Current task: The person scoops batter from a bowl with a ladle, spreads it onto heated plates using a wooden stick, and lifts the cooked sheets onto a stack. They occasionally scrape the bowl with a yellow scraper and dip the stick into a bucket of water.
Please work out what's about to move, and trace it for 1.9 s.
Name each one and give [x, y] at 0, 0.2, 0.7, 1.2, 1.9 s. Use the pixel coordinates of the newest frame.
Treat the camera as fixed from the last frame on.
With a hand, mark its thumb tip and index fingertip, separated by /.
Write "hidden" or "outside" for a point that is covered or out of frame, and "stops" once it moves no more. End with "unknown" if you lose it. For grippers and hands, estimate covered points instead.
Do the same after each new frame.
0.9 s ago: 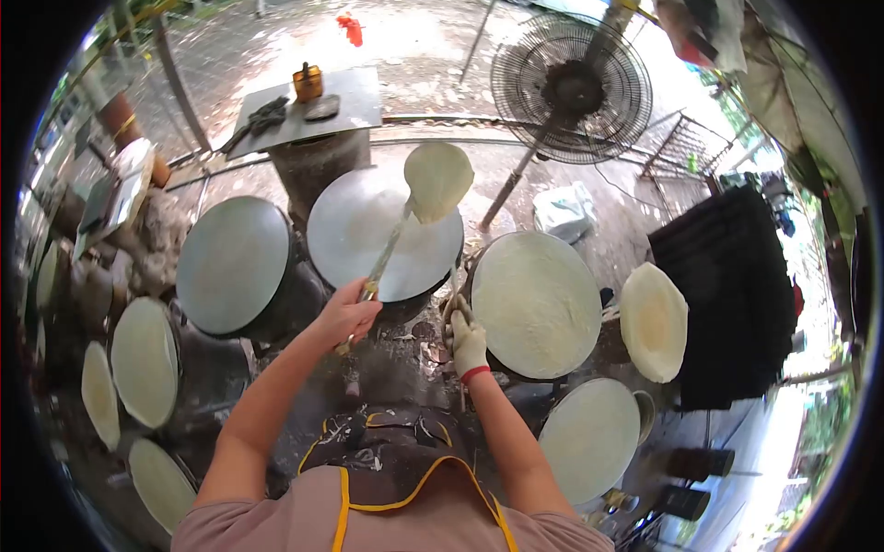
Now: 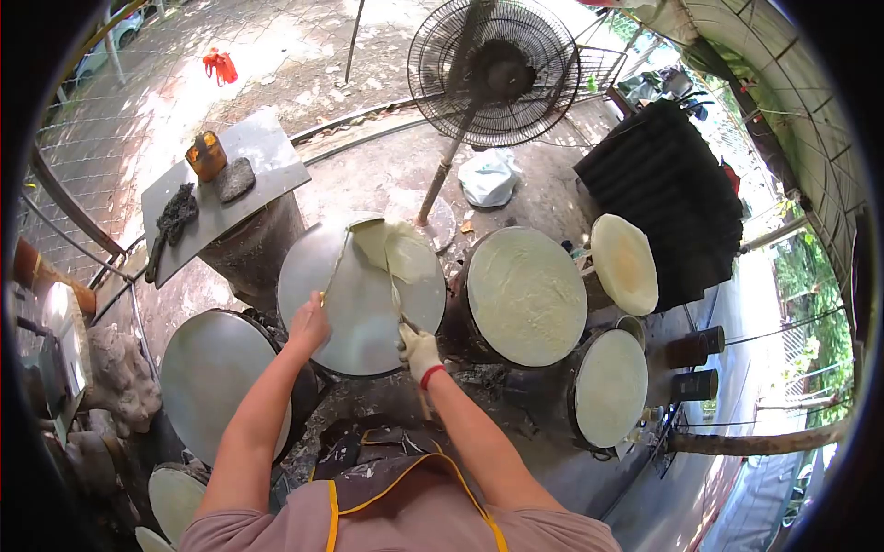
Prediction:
long-handled metal ladle: [341, 254] [326, 258] [296, 269] [287, 301] [240, 311]
wooden spreading stick: [399, 309] [408, 310] [380, 291] [410, 289] [402, 266]
left hand: [319, 312]/[317, 302] [301, 314]/[300, 304] [260, 334]/[266, 305] [251, 369]/[257, 337] [278, 384]/[274, 381]
right hand: [404, 331]/[402, 326] [403, 328]/[408, 322] [397, 313]/[393, 306] [405, 306]/[403, 300] [408, 278]/[403, 275]

